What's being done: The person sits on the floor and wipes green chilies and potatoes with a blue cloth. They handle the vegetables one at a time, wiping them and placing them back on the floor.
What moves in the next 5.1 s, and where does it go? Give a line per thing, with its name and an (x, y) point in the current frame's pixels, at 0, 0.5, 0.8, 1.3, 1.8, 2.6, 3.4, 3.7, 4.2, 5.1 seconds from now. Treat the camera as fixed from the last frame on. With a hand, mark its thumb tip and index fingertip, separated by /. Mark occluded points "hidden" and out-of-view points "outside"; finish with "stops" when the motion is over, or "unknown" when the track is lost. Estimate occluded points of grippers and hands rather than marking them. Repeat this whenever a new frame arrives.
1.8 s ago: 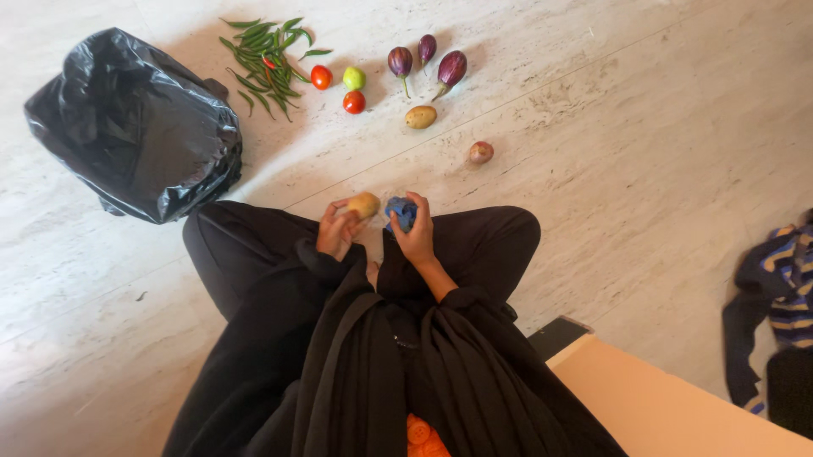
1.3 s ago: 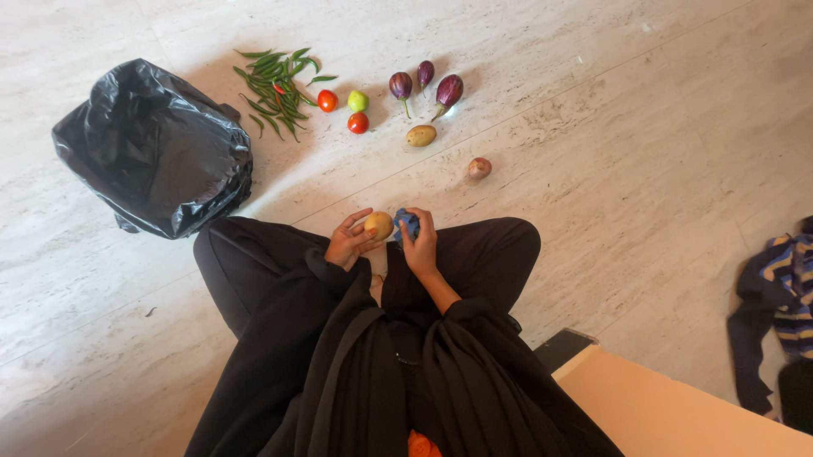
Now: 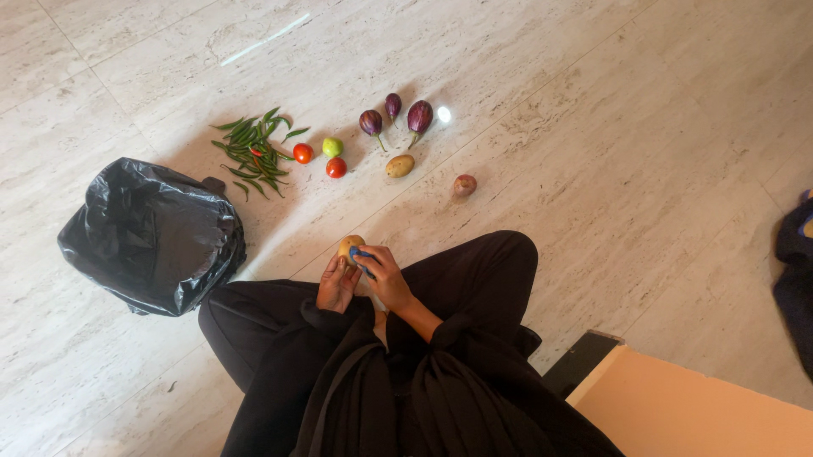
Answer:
yellow-brown potato: (351, 248) (356, 255) (356, 255) (362, 250) (364, 258) (370, 256) (365, 247) (369, 248) (370, 253) (369, 256)
blue cloth: (360, 258) (382, 258) (377, 254) (376, 265) (384, 256) (387, 245) (385, 245) (390, 254) (390, 262) (398, 256)
left hand: (341, 260)/(349, 246) (348, 265)/(353, 248) (350, 266)/(355, 249) (356, 267)/(360, 248) (361, 267)/(365, 250) (362, 263)/(370, 249) (357, 256)/(364, 244) (359, 257)/(366, 245) (363, 258)/(367, 244) (359, 260)/(369, 253)
right hand: (360, 268)/(356, 257) (375, 252)/(375, 242) (371, 259)/(372, 243) (374, 274)/(370, 259) (378, 257)/(378, 245) (382, 244)/(383, 238) (379, 239)/(378, 232) (390, 242)/(386, 240) (387, 251)/(385, 249) (390, 248)/(392, 241)

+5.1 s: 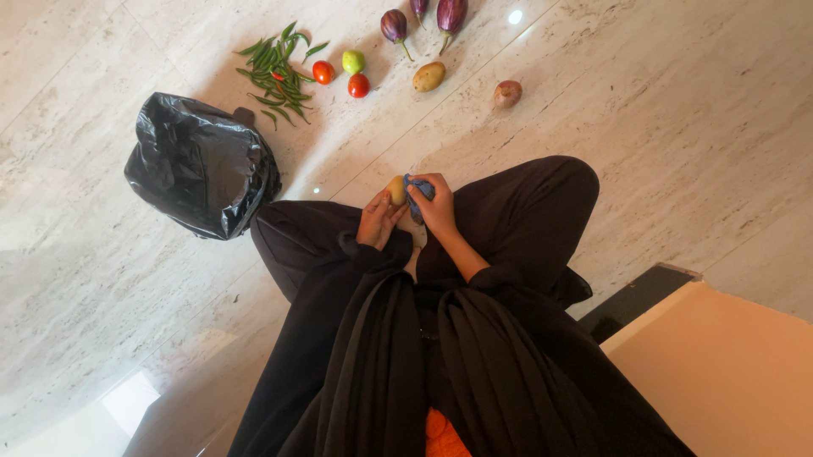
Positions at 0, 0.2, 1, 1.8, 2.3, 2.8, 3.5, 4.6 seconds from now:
blue cloth: (419, 194) (406, 196) (416, 195) (419, 198) (402, 203) (424, 197) (420, 197) (426, 195)
left hand: (385, 196)/(397, 187) (387, 195)/(398, 186) (382, 192)/(393, 184) (368, 188)/(393, 185) (386, 190)/(393, 184) (395, 199)/(396, 182) stops
right hand: (409, 185)/(412, 177) (399, 200)/(400, 187) (405, 189)/(408, 179) (409, 190)/(408, 184) (393, 209)/(393, 195) (417, 186)/(415, 182) (411, 187)/(409, 183) (418, 181)/(416, 179)

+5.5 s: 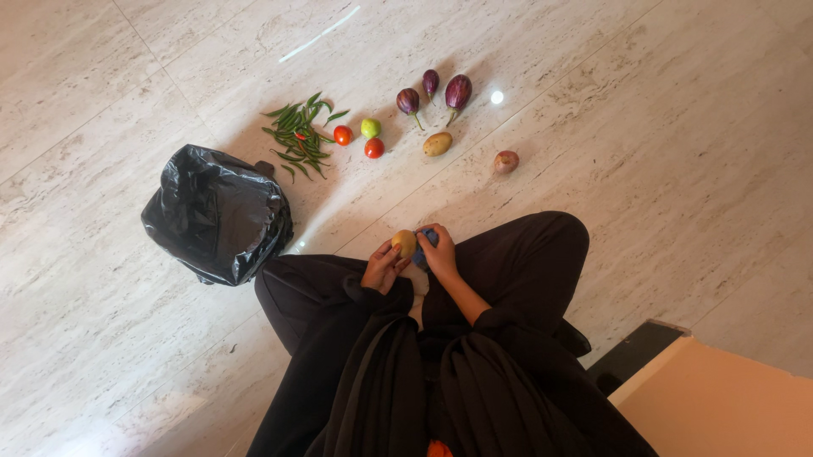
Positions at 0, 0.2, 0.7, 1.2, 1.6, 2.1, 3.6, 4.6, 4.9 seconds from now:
blue cloth: (426, 245) (417, 245) (423, 244) (421, 239) (420, 241) (421, 243) (423, 242) (420, 243) (407, 240)
right hand: (419, 234)/(420, 231) (409, 244)/(410, 234) (417, 238)/(419, 229) (415, 237)/(418, 226) (414, 237)/(417, 228) (415, 239)/(418, 229) (417, 237)/(420, 229) (414, 234)/(414, 225) (403, 245)/(401, 229)

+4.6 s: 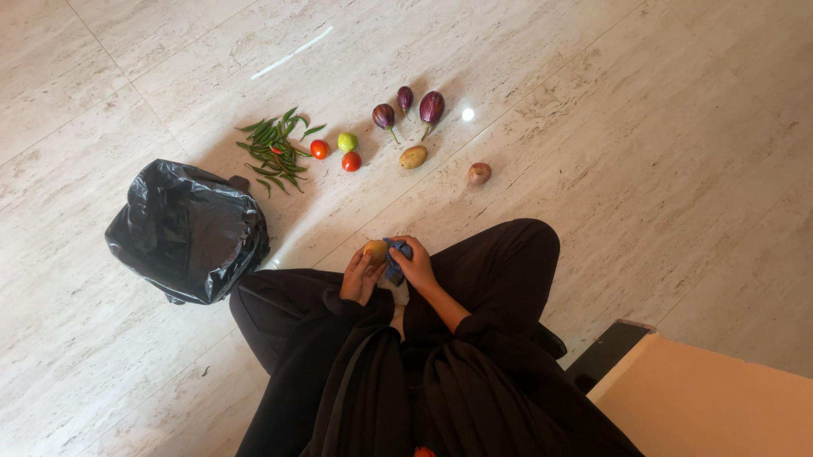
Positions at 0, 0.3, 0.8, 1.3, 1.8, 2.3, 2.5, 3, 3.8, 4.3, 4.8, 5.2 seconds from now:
yellow-brown potato: (375, 251) (372, 252) (387, 253) (377, 252) (373, 255) (382, 256) (387, 256) (382, 258) (382, 265) (381, 269) (376, 262) (375, 256)
left hand: (365, 254)/(373, 245) (370, 255)/(376, 245) (381, 260)/(382, 247) (376, 255)/(382, 252) (372, 253)/(380, 251) (378, 262)/(381, 249) (380, 263)/(385, 247) (385, 262)/(385, 246) (381, 273)/(379, 256) (385, 275)/(381, 258) (382, 269)/(378, 257) (376, 262)/(369, 251)

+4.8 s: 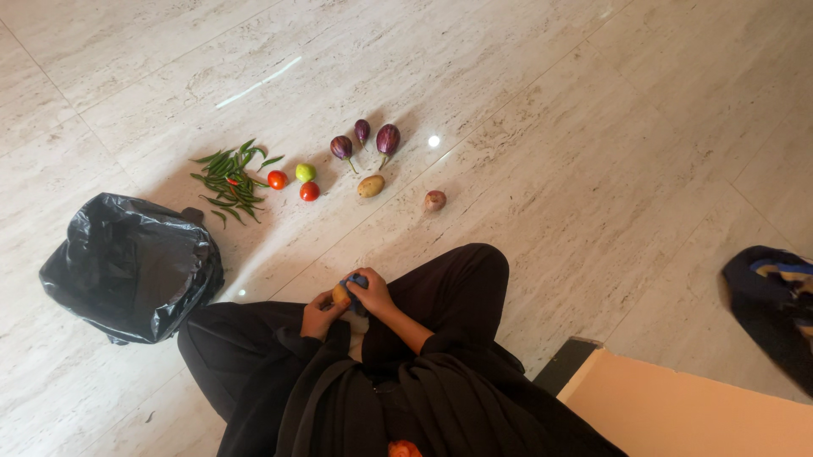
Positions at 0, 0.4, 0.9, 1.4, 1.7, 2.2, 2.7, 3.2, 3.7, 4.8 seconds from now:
blue cloth: (357, 289) (360, 286) (356, 282) (358, 290) (354, 282) (363, 287) (341, 301) (353, 278) (355, 283) (349, 295)
left hand: (347, 301)/(343, 289) (341, 294)/(333, 283) (337, 287)/(339, 283) (330, 282)/(345, 285) (331, 286)/(343, 284) (346, 297)/(350, 287) (348, 305)/(345, 291) (350, 303)/(344, 291) (344, 295)/(345, 291) (342, 287)/(348, 286)
right hand: (349, 284)/(348, 280) (354, 274)/(354, 278) (349, 276)/(349, 268) (353, 279)/(349, 279) (348, 281)/(346, 274) (357, 278)/(354, 276) (337, 304)/(335, 293) (347, 280)/(348, 273) (347, 281)/(347, 277) (346, 300)/(345, 283)

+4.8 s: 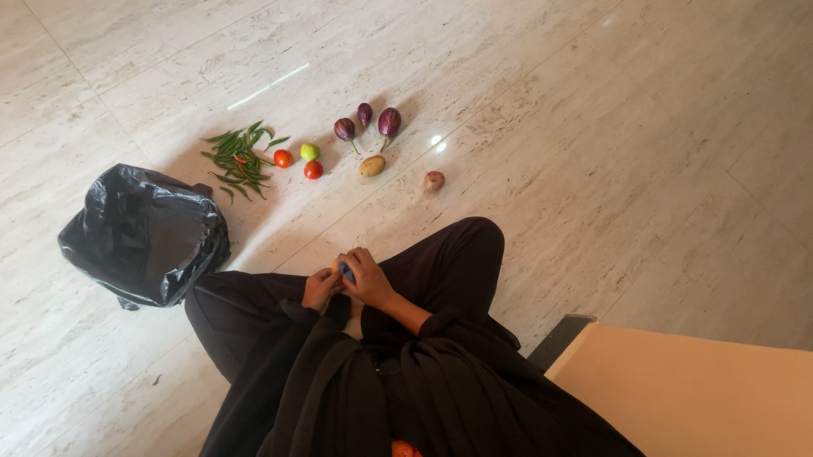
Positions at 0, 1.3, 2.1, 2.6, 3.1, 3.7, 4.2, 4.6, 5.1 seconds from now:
left hand: (340, 267)/(345, 266) (337, 274)/(335, 266) (323, 268)/(335, 267) (324, 270)/(332, 265) (333, 274)/(334, 265) (345, 286)/(337, 268) (336, 278)/(327, 265) (330, 274)/(310, 259) (328, 277)/(327, 262)
right hand: (343, 276)/(343, 259) (347, 261)/(351, 253) (336, 270)/(337, 261) (341, 262)/(346, 257) (339, 262)/(339, 252) (338, 262)/(338, 256) (343, 269)/(346, 263) (340, 261)/(339, 250) (348, 258)/(344, 254)

